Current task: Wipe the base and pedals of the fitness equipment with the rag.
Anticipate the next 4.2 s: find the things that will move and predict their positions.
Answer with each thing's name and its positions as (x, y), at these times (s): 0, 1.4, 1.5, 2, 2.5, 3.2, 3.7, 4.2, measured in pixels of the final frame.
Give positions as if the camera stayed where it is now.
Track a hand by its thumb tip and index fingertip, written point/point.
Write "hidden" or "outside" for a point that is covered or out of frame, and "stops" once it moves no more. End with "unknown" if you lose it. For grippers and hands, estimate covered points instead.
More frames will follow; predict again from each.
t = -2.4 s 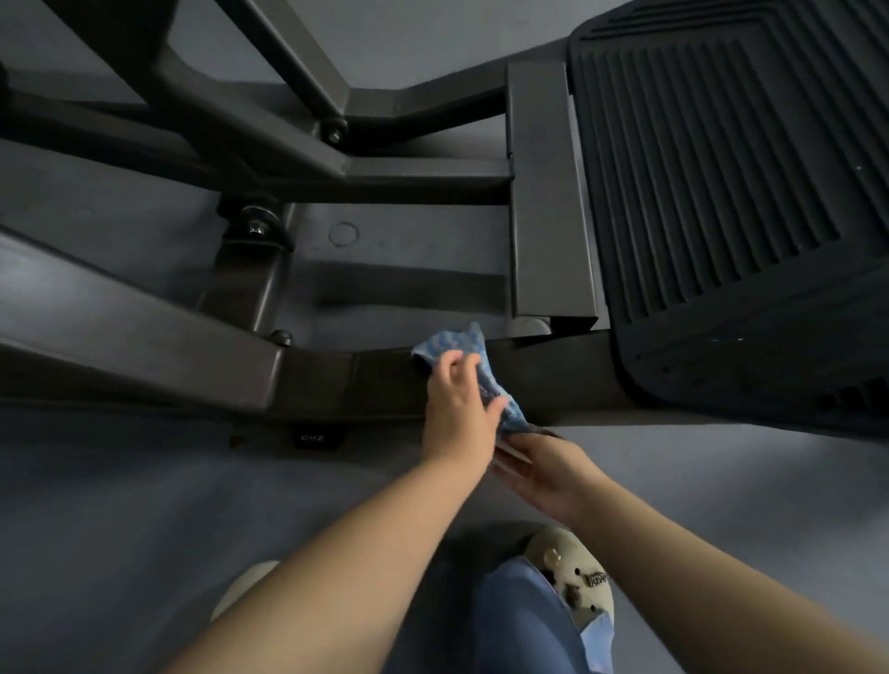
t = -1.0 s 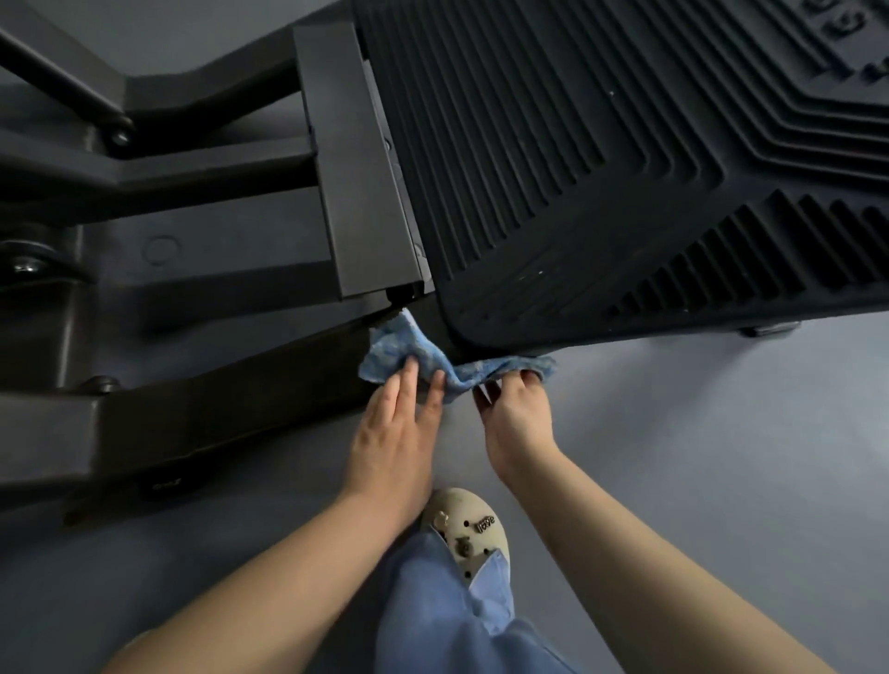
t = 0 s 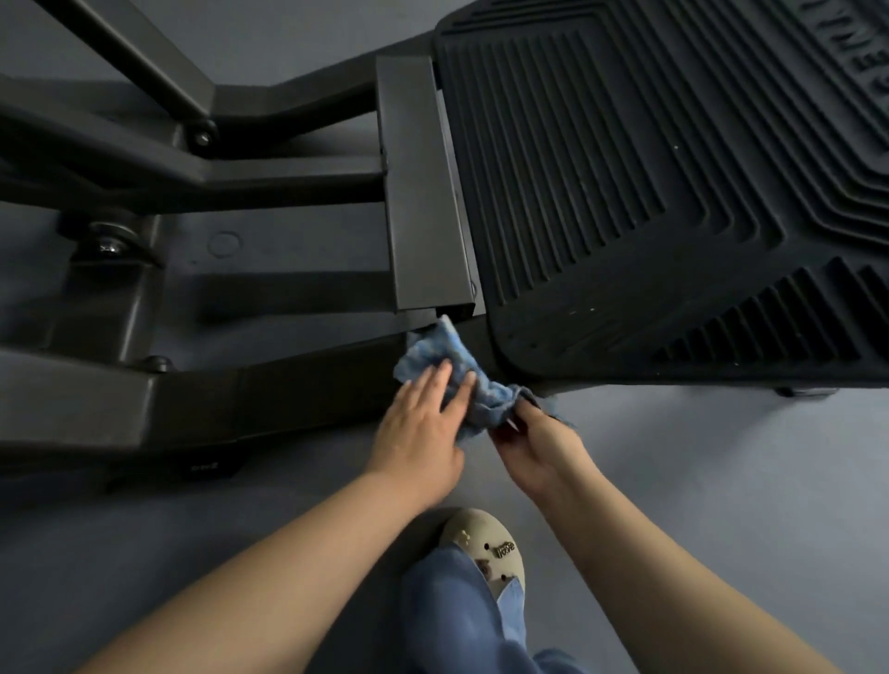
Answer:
blue patterned rag: (465, 378) (444, 361) (435, 359) (419, 351) (432, 362) (333, 378) (288, 378) (369, 314)
left hand: (463, 424)/(474, 352) (428, 384)/(414, 332) (423, 386)/(411, 330) (415, 367)/(393, 326) (422, 356)/(403, 349) (309, 386)/(328, 375) (269, 396)/(260, 375) (343, 280)/(349, 259)
right hand: (504, 399)/(489, 386) (459, 408)/(467, 362) (450, 407)/(451, 359) (441, 378)/(427, 344) (452, 416)/(413, 344) (325, 463)/(322, 393) (288, 402)/(283, 378) (380, 320)/(379, 315)

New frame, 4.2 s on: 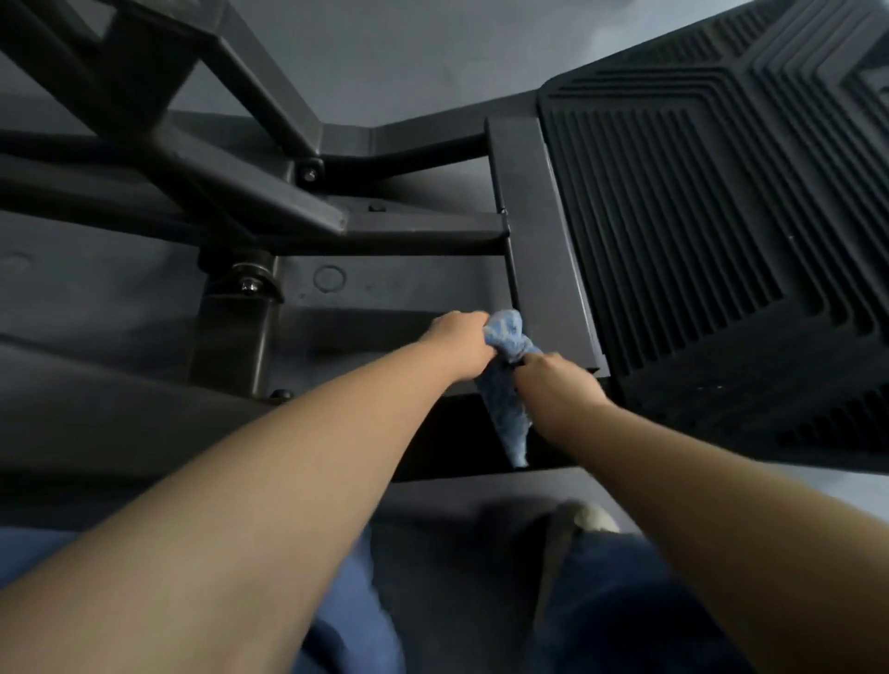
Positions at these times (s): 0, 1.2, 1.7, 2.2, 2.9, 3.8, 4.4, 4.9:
blue patterned rag: (507, 372) (535, 194) (517, 138) (511, 117) (549, 264) (555, 327) (495, 335) (448, 308)
left hand: (488, 341)/(484, 316) (532, 247)/(530, 200) (521, 173)/(519, 146) (515, 140)/(499, 115) (533, 298)/(547, 278) (521, 365)/(560, 337) (453, 354)/(456, 324) (463, 315)/(464, 282)
right hand: (524, 381)/(512, 372) (530, 214)/(526, 208) (518, 153)/(513, 157) (516, 131)/(509, 126) (544, 301)/(545, 271) (548, 362)/(558, 325) (544, 387)/(533, 377) (505, 344)/(482, 319)

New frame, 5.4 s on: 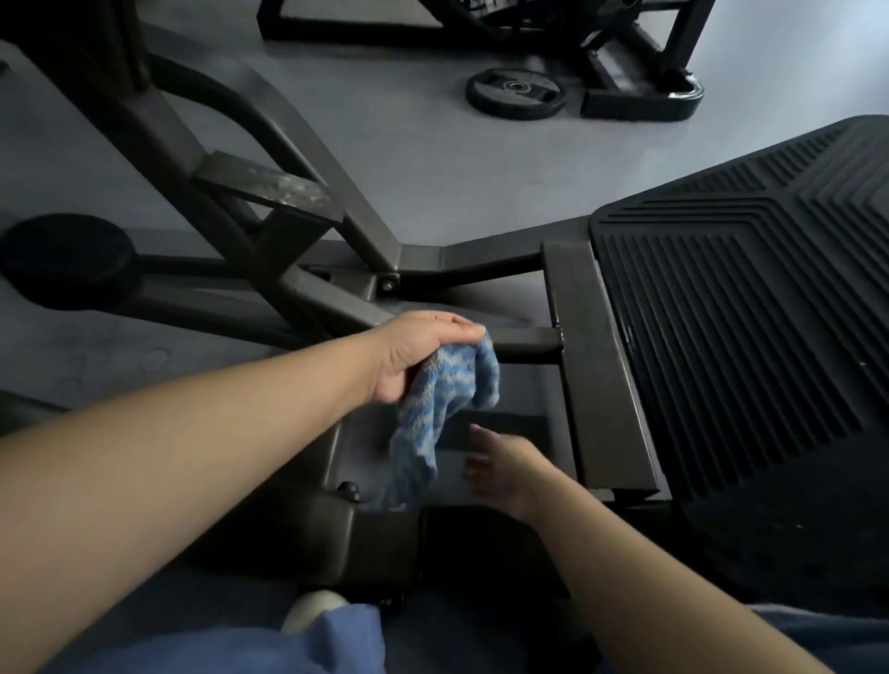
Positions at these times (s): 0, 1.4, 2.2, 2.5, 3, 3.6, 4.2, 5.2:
blue patterned rag: (442, 403) (467, 380) (441, 379) (464, 359) (536, 347) (531, 351) (423, 341) (536, 346)
left hand: (486, 337)/(481, 339) (440, 346)/(441, 357) (409, 359)/(393, 373) (439, 335)/(423, 350) (516, 314)/(504, 296) (519, 345)/(523, 321) (405, 338)/(405, 337) (542, 354)/(543, 320)
right hand: (462, 428)/(463, 445) (483, 356)/(468, 341) (497, 389)/(497, 371) (491, 360)/(485, 366) (553, 352)/(566, 332) (535, 348)/(530, 309) (436, 353)/(428, 315) (513, 363)/(517, 343)

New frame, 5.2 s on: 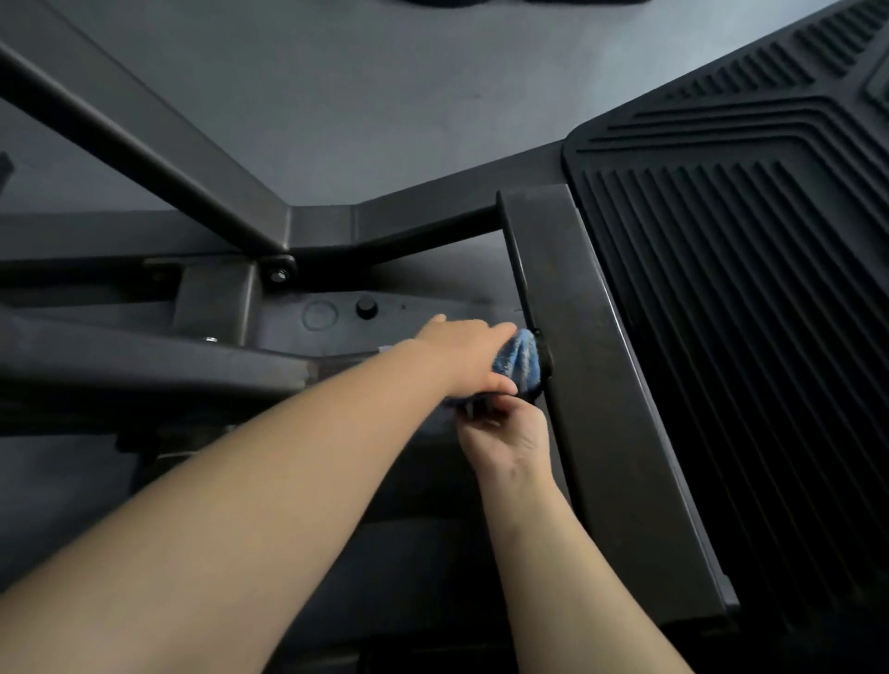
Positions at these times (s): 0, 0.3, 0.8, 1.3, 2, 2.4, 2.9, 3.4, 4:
blue patterned rag: (508, 367) (471, 369) (359, 380) (480, 369) (365, 390) (223, 383) (159, 383) (105, 396) (86, 367)
left hand: (520, 382)/(514, 321) (471, 390)/(491, 317) (348, 404)/(349, 348) (482, 399)/(477, 347) (347, 388)/(361, 332) (207, 405)/(221, 348) (210, 452)/(163, 395) (156, 419)/(156, 405) (151, 394)/(102, 371)
right hand: (476, 397)/(479, 364) (438, 401)/(434, 369) (336, 435)/(332, 395) (491, 376)/(479, 366) (362, 402)/(342, 386) (247, 447)/(241, 435) (175, 388)/(170, 334) (116, 389)/(94, 305) (172, 344)/(190, 342)

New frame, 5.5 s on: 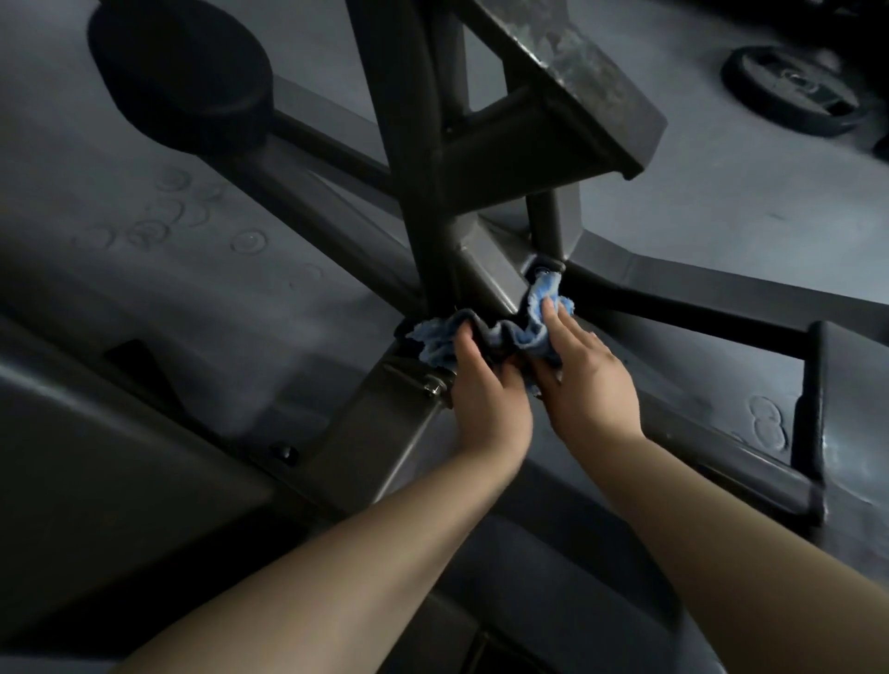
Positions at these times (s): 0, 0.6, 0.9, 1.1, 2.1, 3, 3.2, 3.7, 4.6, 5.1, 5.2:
blue patterned rag: (500, 331) (532, 353) (552, 365) (545, 352) (490, 303) (427, 436) (423, 434) (430, 391) (395, 434) (394, 417) (393, 426)
left hand: (502, 360)/(467, 319) (545, 402)/(557, 375) (541, 411)/(541, 366) (521, 382)/(490, 335) (457, 324)/(433, 291) (405, 387)/(383, 358) (405, 390)/(379, 361) (404, 393)/(386, 359) (355, 427)/(354, 400) (394, 402)/(372, 376) (400, 390)/(381, 377)
right hand: (534, 359)/(546, 295) (548, 387)/(558, 296) (580, 401)/(592, 325) (549, 392)/(567, 319) (510, 356)/(514, 272) (478, 467)/(481, 411) (478, 454)/(476, 414) (438, 413)/(473, 390) (398, 464)/(395, 430) (404, 423)/(432, 408) (415, 413)/(438, 408)

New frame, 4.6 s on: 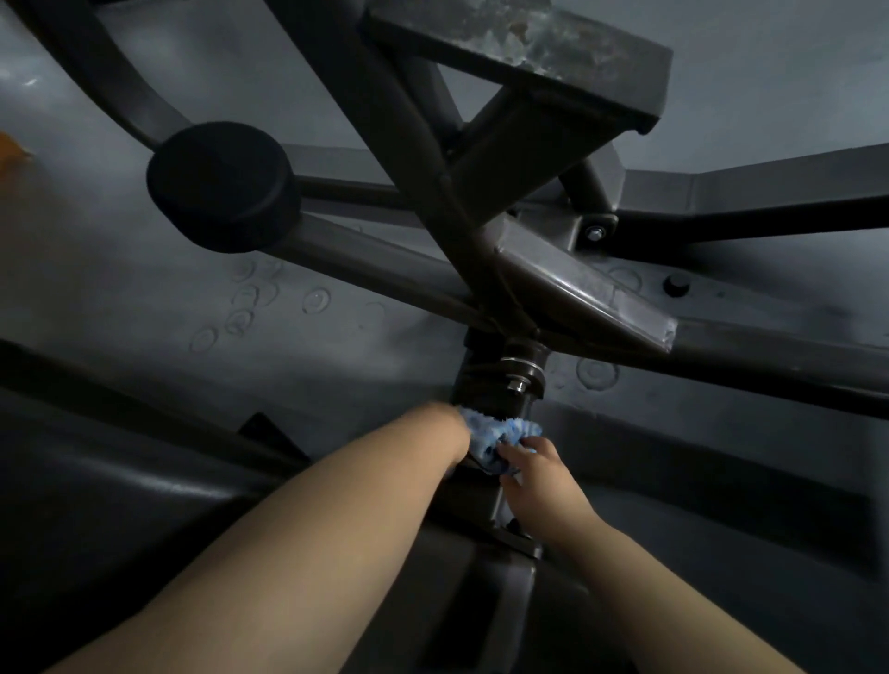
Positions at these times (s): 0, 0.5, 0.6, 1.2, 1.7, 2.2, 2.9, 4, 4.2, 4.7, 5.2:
blue patterned rag: (493, 439) (488, 423) (490, 431) (478, 446) (479, 455) (488, 420) (501, 408) (397, 272) (426, 281) (452, 296) (399, 273)
left hand: (455, 443)/(446, 417) (484, 409)/(456, 389) (486, 395)/(465, 388) (479, 424)/(436, 422) (474, 441)/(446, 424) (484, 395)/(464, 374) (473, 392)/(486, 393) (359, 236)/(365, 223) (417, 231)/(410, 216) (466, 302)/(458, 264) (400, 248)/(415, 221)
right hand: (505, 468)/(492, 435) (499, 426)/(522, 404) (507, 414)/(527, 402) (497, 448)/(522, 447) (484, 472)/(511, 470) (510, 418)/(533, 410) (531, 414)/(552, 400) (439, 340)/(447, 325) (427, 327)/(436, 304) (458, 337)/(471, 305) (393, 315)/(387, 290)

